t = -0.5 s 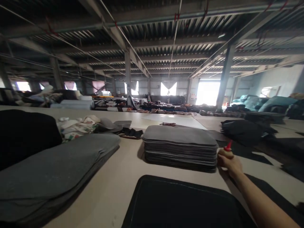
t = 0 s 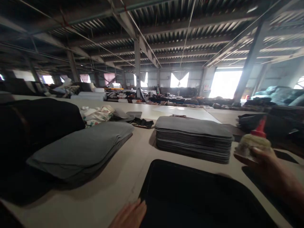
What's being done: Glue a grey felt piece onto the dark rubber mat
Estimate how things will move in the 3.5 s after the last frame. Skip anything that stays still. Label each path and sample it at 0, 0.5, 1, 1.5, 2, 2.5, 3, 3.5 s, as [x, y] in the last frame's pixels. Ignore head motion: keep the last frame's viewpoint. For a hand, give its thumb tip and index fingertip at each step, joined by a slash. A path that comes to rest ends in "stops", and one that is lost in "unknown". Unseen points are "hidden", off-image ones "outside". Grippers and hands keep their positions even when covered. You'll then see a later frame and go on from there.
glue bottle with red nozzle: [253, 147] [202, 222] [178, 221] [169, 217] [163, 217] [169, 218] [169, 217] outside
right hand: [248, 145]/[245, 139] outside/[196, 203] [181, 219]/[178, 215] [171, 208]/[167, 207] [169, 208]/[162, 209] [172, 207]/[168, 212] [171, 203]/[172, 209] [218, 222]/outside

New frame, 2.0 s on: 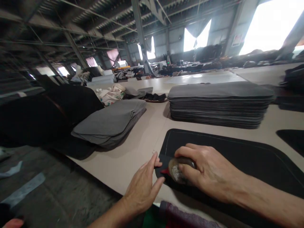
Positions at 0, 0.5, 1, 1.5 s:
glue bottle with red nozzle: [180, 170] [185, 171] [185, 171] [236, 185]
right hand: [185, 165]/[179, 166] [188, 164]/[185, 167] [187, 161]/[188, 166] [239, 177]/[239, 185]

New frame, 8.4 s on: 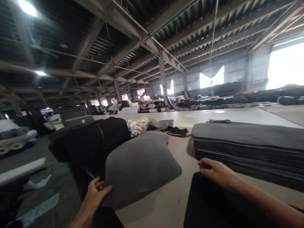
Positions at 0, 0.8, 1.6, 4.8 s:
grey felt piece: [140, 168] [142, 174] outside outside
left hand: [111, 182]/[98, 177] [110, 177]/[109, 175] [200, 186]/[192, 180] [195, 204]/[201, 198]
right hand: [201, 171]/[198, 168] [171, 152]/[172, 154] outside outside

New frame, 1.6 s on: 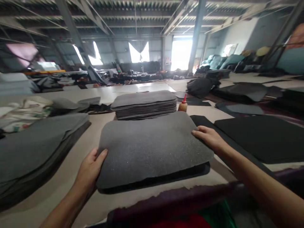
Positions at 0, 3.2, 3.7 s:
grey felt piece: [152, 149] [161, 158] [155, 158]
left hand: [109, 149]/[108, 148] [111, 164]/[116, 157] [145, 157]/[145, 148]
right hand: [191, 131]/[193, 135] [192, 153]/[190, 152] [171, 149]/[168, 141]

